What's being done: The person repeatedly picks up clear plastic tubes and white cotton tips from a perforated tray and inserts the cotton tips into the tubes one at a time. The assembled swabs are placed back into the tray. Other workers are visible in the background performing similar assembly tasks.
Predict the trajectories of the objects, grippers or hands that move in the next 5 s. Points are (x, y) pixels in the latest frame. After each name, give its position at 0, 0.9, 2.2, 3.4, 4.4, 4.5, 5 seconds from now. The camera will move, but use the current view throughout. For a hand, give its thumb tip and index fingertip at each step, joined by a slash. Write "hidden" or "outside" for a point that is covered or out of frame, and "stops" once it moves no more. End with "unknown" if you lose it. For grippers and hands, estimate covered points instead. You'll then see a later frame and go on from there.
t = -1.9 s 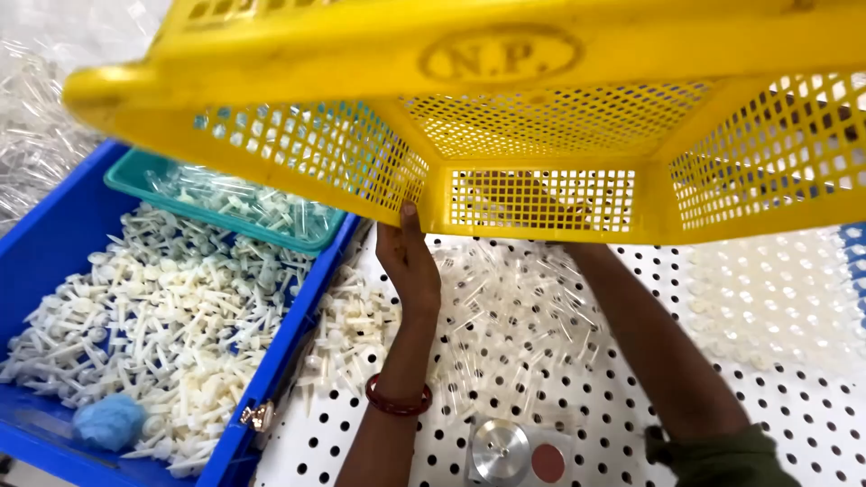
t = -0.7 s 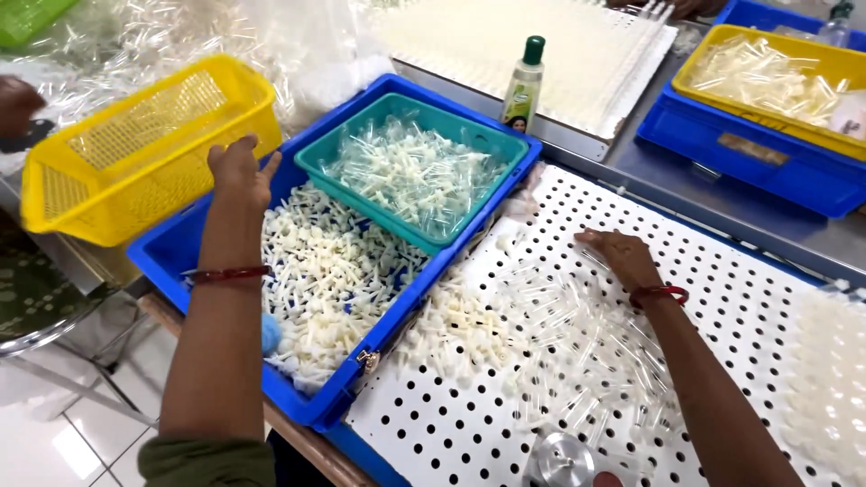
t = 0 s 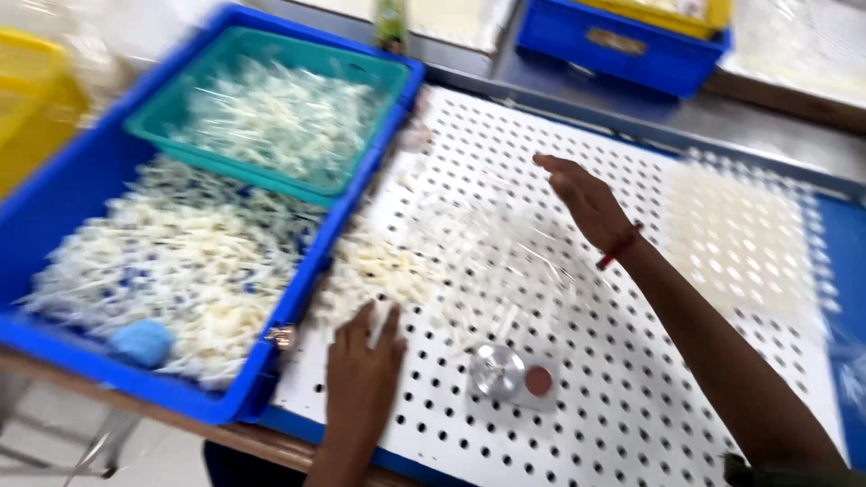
clear plastic tube: hidden (569, 254) (639, 442) outside hidden hidden hidden
white swab tip: hidden (399, 334) (475, 436) (535, 486) hidden hidden hidden
clear plastic tube: hidden hidden outside outside outside outside (626, 477)
left hand: (403, 345)/(397, 308) (411, 348)/(402, 328) (467, 447)/(469, 433) outside/(528, 476) (461, 374)/(476, 349) (461, 371)/(473, 349) (467, 362)/(468, 342)
right hand: (552, 184)/(537, 165) (569, 269)/(578, 245) (644, 455)/(655, 433) outside/(597, 472) (771, 335)/(789, 326) (760, 357)/(770, 333) outside

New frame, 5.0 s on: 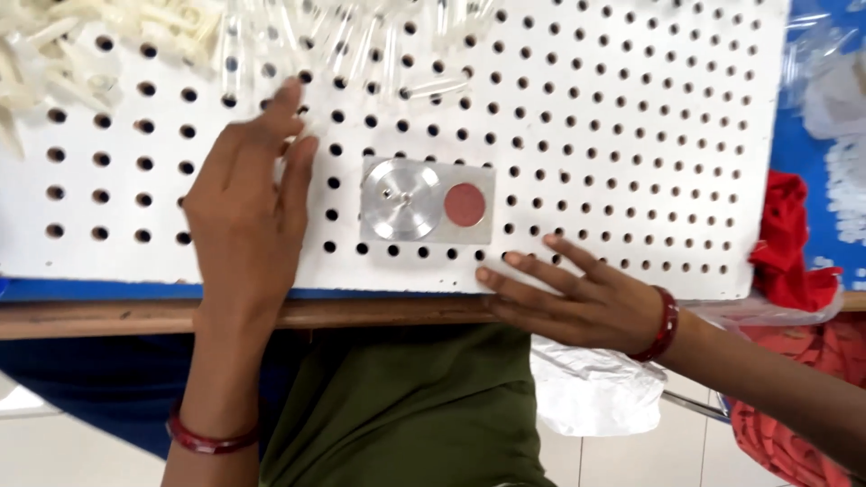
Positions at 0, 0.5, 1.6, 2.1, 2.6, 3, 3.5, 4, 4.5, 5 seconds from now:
clear plastic tube: (557, 251) (604, 191) (458, 232) (474, 281) (531, 206) outside hidden hidden hidden hidden
white swab tip: hidden (305, 113) (328, 272) (416, 290) (452, 225) hidden hidden hidden hidden hidden
clear plastic tube: hidden hidden hidden hidden hidden hidden hidden (487, 219) (526, 251) (507, 269)
white swab tip: hidden hidden hidden hidden hidden hidden (173, 67) (138, 90) (402, 291) (404, 307)
left hand: (315, 132)/(305, 93) (291, 146)/(304, 114) (306, 304)/(315, 274) (401, 312)/(401, 276) (378, 268)/(383, 234) (215, 107)/(216, 40) (185, 81)/(146, 49) (155, 103)/(135, 69) (384, 315)/(385, 283) (385, 330)/(386, 302)
right hand: (523, 312)/(492, 299) (618, 206)/(615, 172) (490, 246)/(461, 194) (514, 269)/(507, 227) (568, 195)/(571, 155) (776, 3)/outside outside (497, 240)/(486, 197) (518, 281)/(515, 242) (511, 292)/(511, 254)

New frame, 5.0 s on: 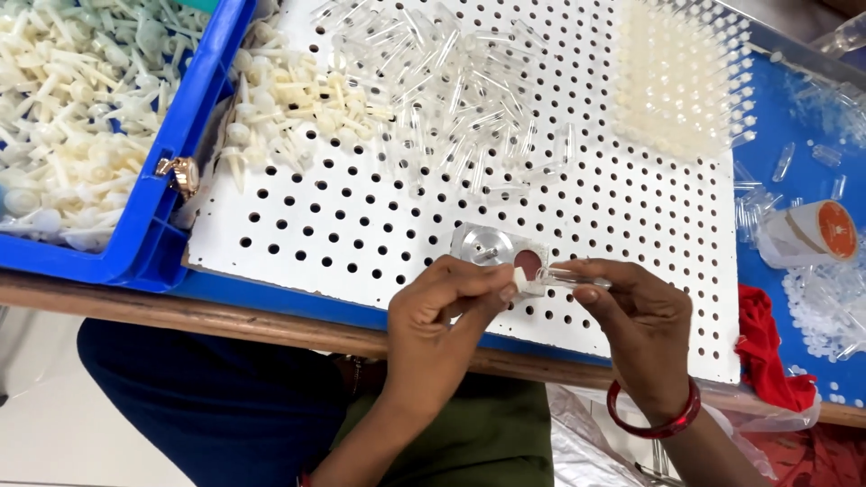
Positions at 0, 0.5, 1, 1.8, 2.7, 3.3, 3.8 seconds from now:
clear plastic tube: (574, 279) (561, 286) (545, 272) (766, 205) hidden hidden hidden
white swab tip: (522, 279) (524, 281) (521, 271) (724, 195) hidden hidden hidden
left hand: (507, 297)/(512, 275) (509, 296)/(514, 273) (506, 286)/(514, 267) (398, 165)/(388, 129) (386, 189)/(383, 176) (394, 197)/(390, 183) (402, 191)/(400, 175)
right hand: (577, 293)/(576, 269) (570, 299)/(565, 274) (548, 276)/(537, 260) (740, 211)/(746, 199) (394, 114)/(388, 103) (558, 130)/(553, 115) (532, 198)/(531, 180)

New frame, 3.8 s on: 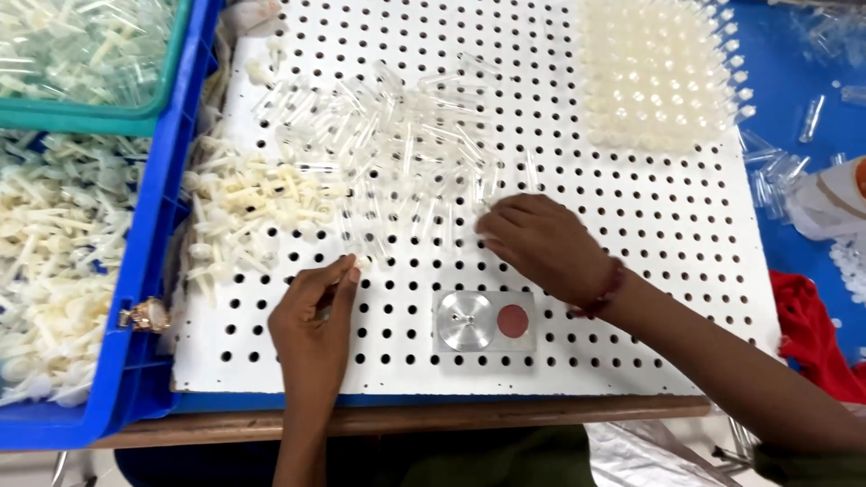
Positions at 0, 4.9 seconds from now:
white swab tip: (359, 264) (618, 233)
right hand: (492, 248)/(487, 231) (649, 244)/(645, 232)

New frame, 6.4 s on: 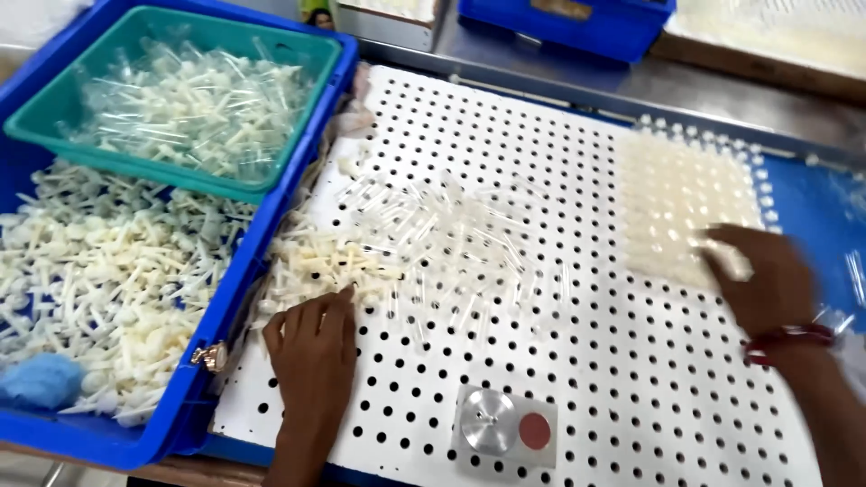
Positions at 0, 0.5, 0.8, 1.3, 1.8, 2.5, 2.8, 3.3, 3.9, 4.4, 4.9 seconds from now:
clear plastic tube: hidden (551, 225) (550, 402) (552, 407) (549, 428) (804, 276) hidden hidden hidden hidden hidden
white swab tip: hidden hidden (343, 305) (482, 437) (517, 433) hidden hidden hidden hidden hidden hidden
clear plastic tube: (563, 281) (563, 281) (563, 281) (563, 281) (563, 281) (563, 281) (601, 283) (545, 397) (532, 446) (582, 344) hidden
white swab tip: hidden hidden hidden hidden hidden hidden hidden (370, 396) (494, 452) hidden hidden
left hand: (348, 316)/(347, 289) (327, 308)/(314, 296) (346, 321)/(340, 311) (469, 456)/(473, 432) (506, 449)/(512, 433) (370, 331)/(370, 304) (378, 329)/(370, 309) (358, 438)/(372, 402) (484, 470)/(486, 450) (451, 427)/(461, 393) (349, 387)/(361, 354)
right hand: (692, 258)/(699, 241) (542, 245)/(539, 214) (561, 413)/(561, 382) (565, 431)/(561, 395) (563, 440)/(559, 415) (779, 285)/(793, 274) (600, 271)/(608, 267) (563, 414)/(554, 381) (559, 455)/(552, 427) (590, 354)/(586, 341) (600, 277)/(606, 261)

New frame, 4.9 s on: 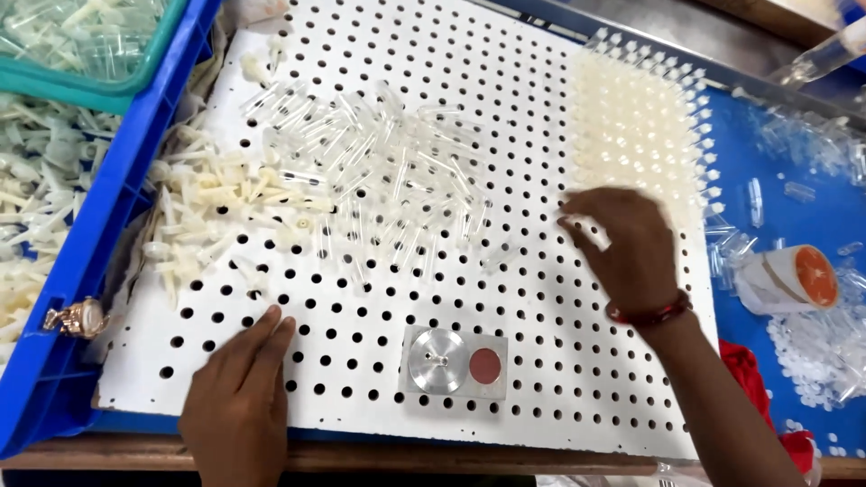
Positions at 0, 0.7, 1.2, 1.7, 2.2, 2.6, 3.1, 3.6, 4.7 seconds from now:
clear plastic tube: (498, 256) (506, 368) (512, 404) (562, 316) hidden hidden hidden hidden hidden
white swab tip: hidden (338, 400) (444, 446) (529, 323) hidden hidden hidden hidden hidden
clear plastic tube: hidden hidden hidden hidden hidden hidden (500, 376) (509, 424) hidden
white swab tip: hidden hidden hidden hidden hidden hidden (310, 393) (456, 454) hidden
left hand: (270, 358)/(283, 320) (317, 439)/(331, 404) (434, 465)/(438, 429) (374, 407)/(369, 378) (230, 349)/(183, 310) (195, 322)/(184, 314) (292, 449)/(312, 388) (440, 470)/(442, 449) (245, 345)/(200, 307)
right hand: (556, 225)/(564, 208) (498, 394)/(495, 360) (504, 431)/(502, 403) (559, 340)/(561, 311) (544, 223)/(542, 215) (477, 213)/(476, 183) (506, 397)/(499, 360) (523, 435)/(514, 406) (501, 212)/(505, 203)

